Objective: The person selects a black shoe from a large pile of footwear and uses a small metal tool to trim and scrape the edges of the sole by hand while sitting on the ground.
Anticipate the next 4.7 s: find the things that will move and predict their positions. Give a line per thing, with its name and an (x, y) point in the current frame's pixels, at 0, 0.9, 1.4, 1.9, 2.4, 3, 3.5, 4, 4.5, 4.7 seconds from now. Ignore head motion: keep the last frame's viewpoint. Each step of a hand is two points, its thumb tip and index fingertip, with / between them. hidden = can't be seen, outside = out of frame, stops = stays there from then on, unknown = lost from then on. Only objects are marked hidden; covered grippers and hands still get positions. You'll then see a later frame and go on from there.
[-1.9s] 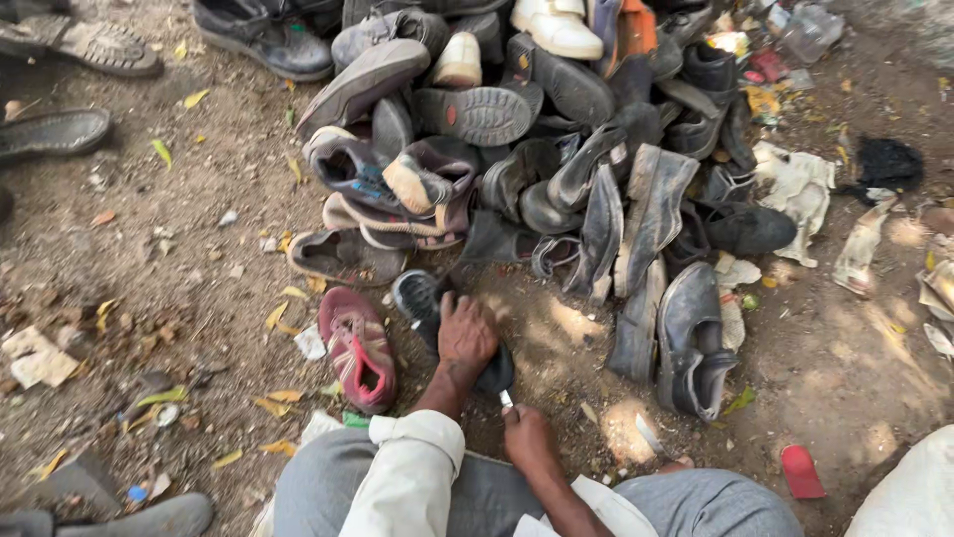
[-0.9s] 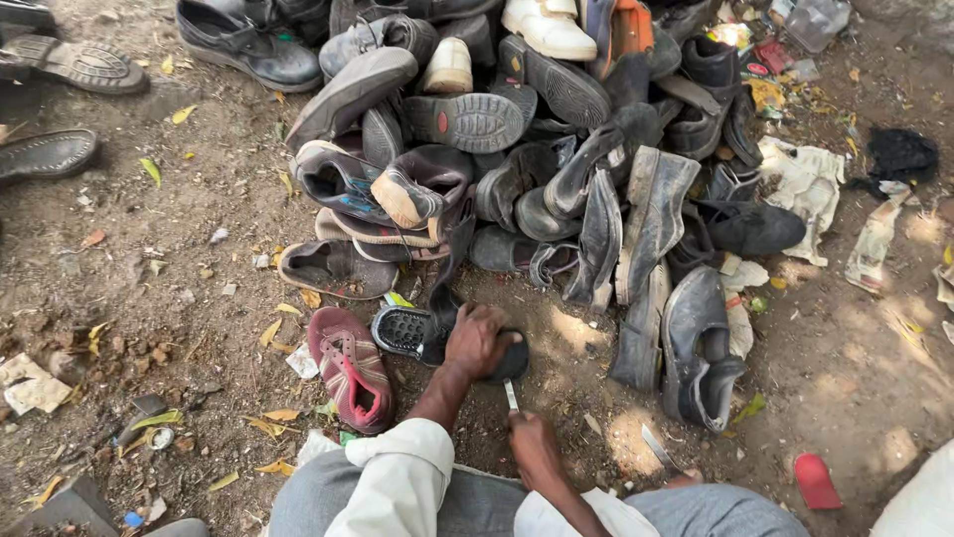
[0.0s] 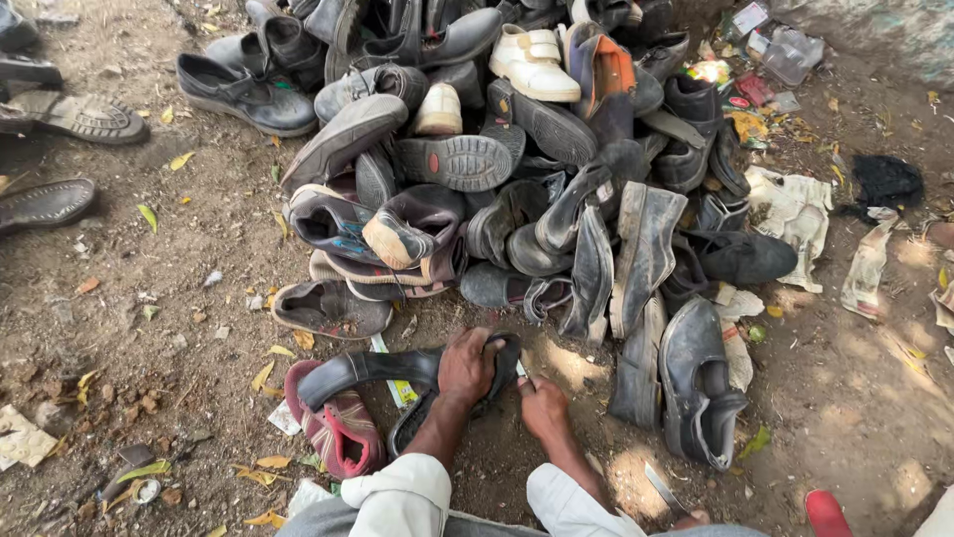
black leather shoe upper: (391, 367) (391, 369) (393, 367) (390, 366) (390, 372) (386, 398) (387, 387) stops
small metal knife: (525, 377) (522, 373) (515, 409) (504, 417) (491, 434) (493, 411) (488, 432) (490, 438) (483, 450) (480, 455)
left hand: (499, 341)/(491, 336) (496, 335)/(482, 338) (494, 333)/(481, 333) (488, 327)/(475, 333) (478, 318)/(466, 329) (506, 382)/(481, 319) (511, 377)/(486, 311) (512, 375)/(490, 310) (509, 376)/(488, 310) (502, 370)/(485, 311)
right hand: (521, 375)/(525, 380) (524, 378)/(528, 384) (516, 427)/(515, 434) (506, 433)/(510, 446) (491, 446)/(492, 460) (489, 414)/(489, 418) (492, 445)/(491, 462) (489, 453)/(497, 468) (483, 480)/(492, 473) (488, 469)/(501, 486)

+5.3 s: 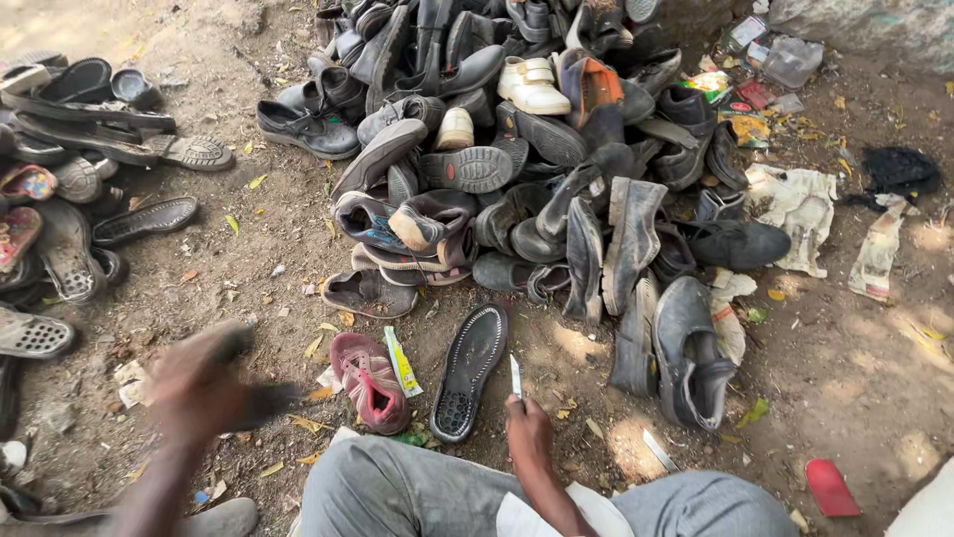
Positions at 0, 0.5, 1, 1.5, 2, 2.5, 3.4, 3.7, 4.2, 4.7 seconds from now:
black shoe with grid-patterned sole: (470, 373) (470, 373) (476, 354) (113, 180) hidden hidden hidden hidden hidden hidden
small metal knife: (516, 380) (524, 377) (587, 382) (572, 372) (557, 362) (564, 346) (539, 367) (516, 353) (521, 360) (524, 368)
small dusty black strap shoe: (522, 277) (522, 277) (522, 277) (522, 277) (514, 274) (493, 331) (492, 334) (495, 336) stops
left hand: (263, 382)/(254, 342) (272, 421)/(255, 399) (479, 395)/(445, 343) (213, 282)/(196, 260) (541, 299)/(508, 276) (478, 344)/(475, 332) (490, 357)/(490, 354) (504, 361)/(497, 359) (508, 358)/(497, 355) (509, 351)/(496, 350)
right hand: (511, 398)/(505, 417) (521, 394)/(524, 405) (590, 389)/(598, 397) (573, 368)/(581, 377) (568, 378)/(577, 388) (569, 361)/(577, 369) (552, 382)/(555, 392) (524, 363)/(529, 367) (530, 370)/(532, 380) (534, 388)/(536, 396)

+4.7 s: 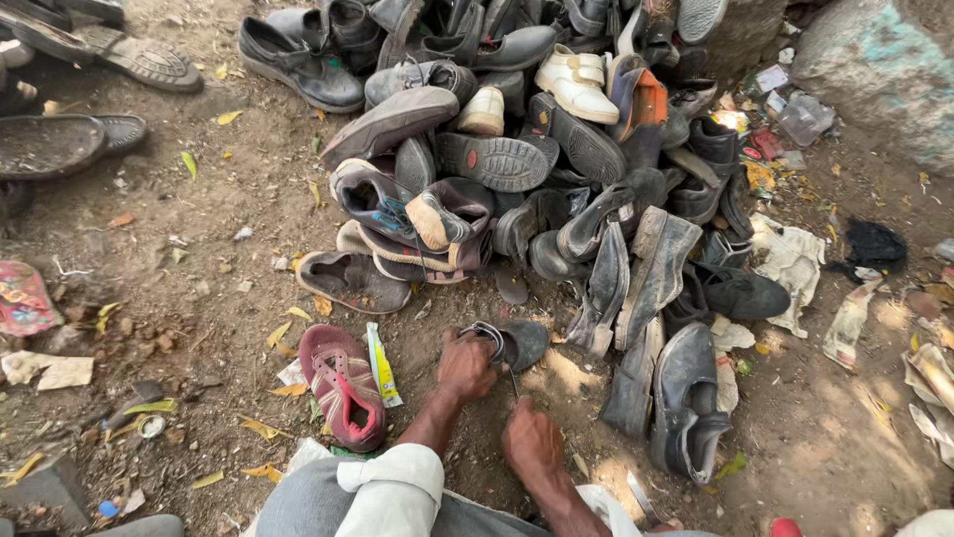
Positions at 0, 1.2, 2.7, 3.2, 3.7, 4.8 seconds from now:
small metal knife: (514, 386) (511, 389) (506, 401) (498, 401) (494, 388) (495, 412)
right hand: (522, 410)/(521, 418) (512, 403)/(501, 412) (500, 411)/(491, 414) (498, 403)/(489, 411) (488, 389)/(478, 401) (490, 415)/(479, 416)

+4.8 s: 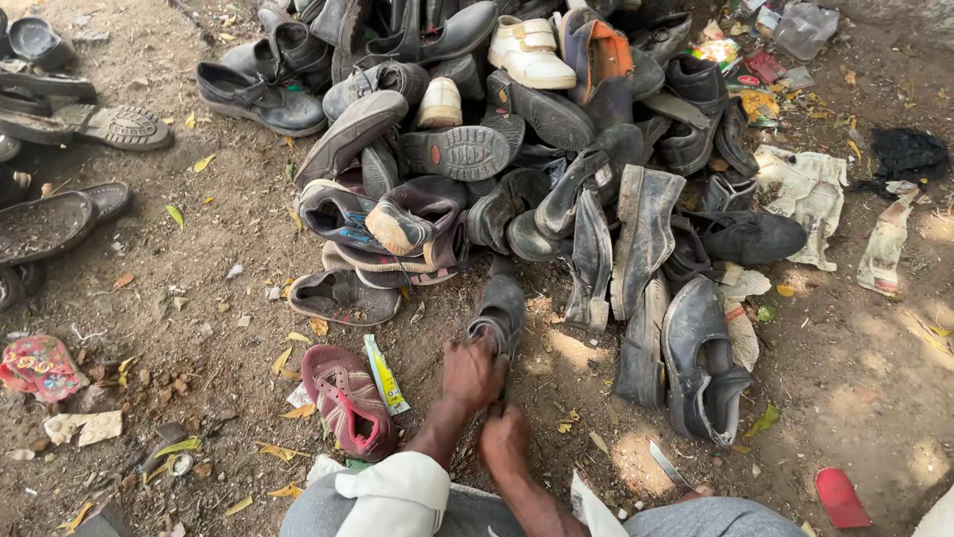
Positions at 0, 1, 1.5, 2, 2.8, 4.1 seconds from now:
small metal knife: (501, 400) (521, 371) (520, 378) (523, 406) (510, 412) (534, 383)
left hand: (500, 355)/(492, 354) (511, 336)/(503, 342) (516, 344)/(510, 355) (512, 349)/(508, 355) (520, 342)/(515, 353) (538, 340)/(537, 335)
right hand: (495, 403)/(486, 406) (519, 386)/(524, 380) (520, 381)/(512, 395) (513, 415)/(514, 426) (507, 422)/(503, 429) (529, 388)/(521, 392)

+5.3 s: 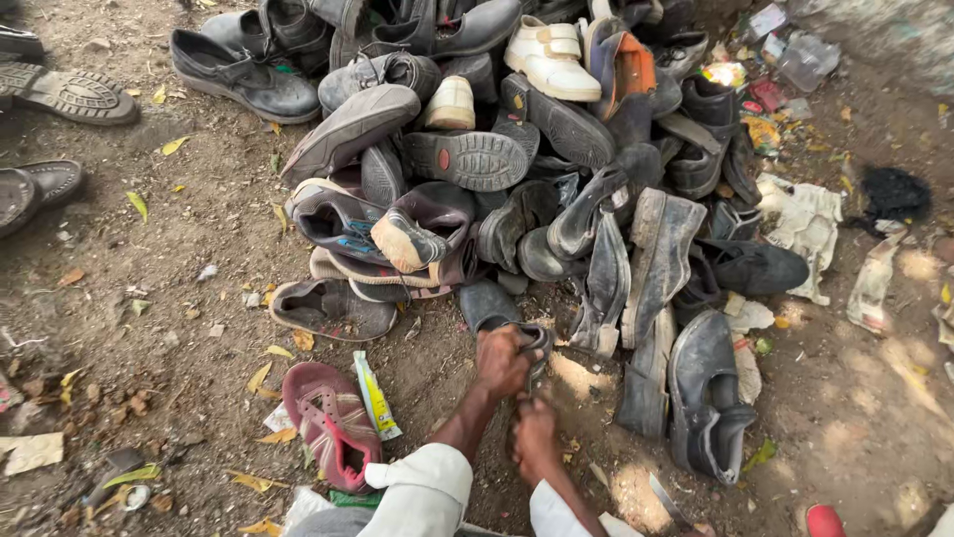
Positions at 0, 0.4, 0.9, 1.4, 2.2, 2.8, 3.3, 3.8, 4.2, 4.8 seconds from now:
small metal knife: (529, 386) (527, 380) (518, 384) (527, 391) (515, 399) (509, 408) (507, 402) (498, 419) (503, 413) (531, 383)
small dusty black strap shoe: (502, 321) (499, 326) (497, 320) (471, 384) (475, 385) (480, 386) (476, 387) (479, 387) (492, 392) (482, 384)
left hand: (540, 353)/(536, 347) (540, 349)/(537, 341) (537, 345)/(536, 341) (516, 388)/(514, 382) (518, 367)/(510, 366) (510, 361)/(505, 359) (512, 368)/(508, 372) (498, 350)/(492, 359) (507, 382)/(497, 371) (484, 374)/(475, 367)
right hand: (534, 401)/(516, 403) (526, 385)/(525, 398) (510, 401)/(500, 412) (531, 400)/(526, 403) (514, 417)/(517, 422) (506, 428)/(509, 425) (506, 413)/(507, 414) (495, 437)/(497, 444) (499, 410)/(499, 410) (521, 400)/(524, 404)

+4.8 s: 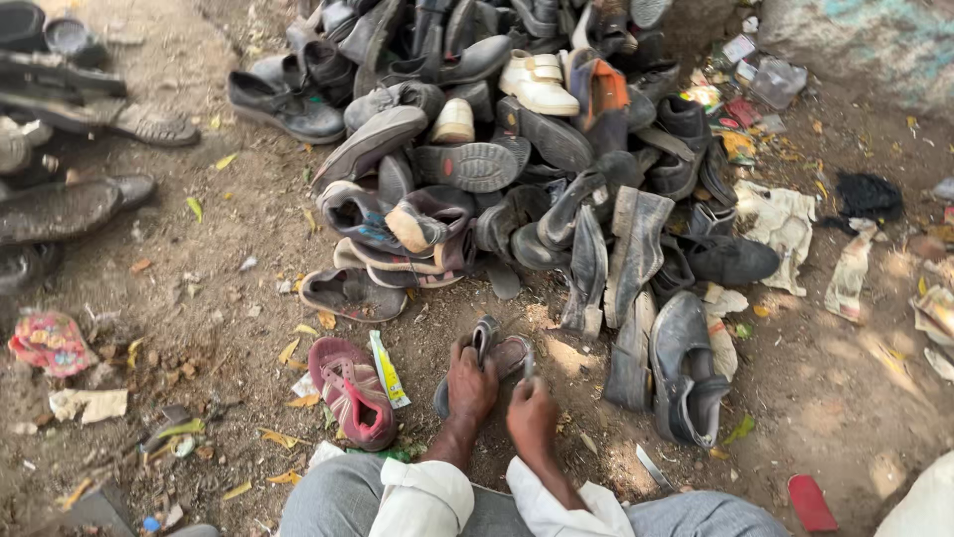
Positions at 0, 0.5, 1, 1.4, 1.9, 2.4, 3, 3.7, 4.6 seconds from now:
small metal knife: (528, 368) (528, 332) hidden hidden hidden hidden hidden (531, 369) (520, 390)
small dusty black strap shoe: (483, 368) (476, 368) (484, 367) (487, 367) (514, 368) (519, 357) (526, 360) (516, 347) (511, 344)
worn pinkish insole: (508, 357) (510, 358) (532, 360) (531, 359) (557, 356) (615, 331) hidden hidden hidden
left hand: (485, 358)/(477, 353) (488, 365)/(479, 357) (494, 372)/(483, 363) (498, 371)/(487, 365) (526, 411)/(509, 345) (519, 392)/(492, 354) (516, 385)/(519, 365) (513, 365)/(505, 362) (512, 356)/(504, 365)
right hand: (518, 384)/(521, 388) (519, 357)/(526, 358) (572, 338)/(576, 346) (546, 345)/(559, 349) (561, 346)/(573, 353) (656, 333)/(658, 336) (427, 408)/(413, 399) (531, 387)/(530, 385) (522, 409)/(526, 409)

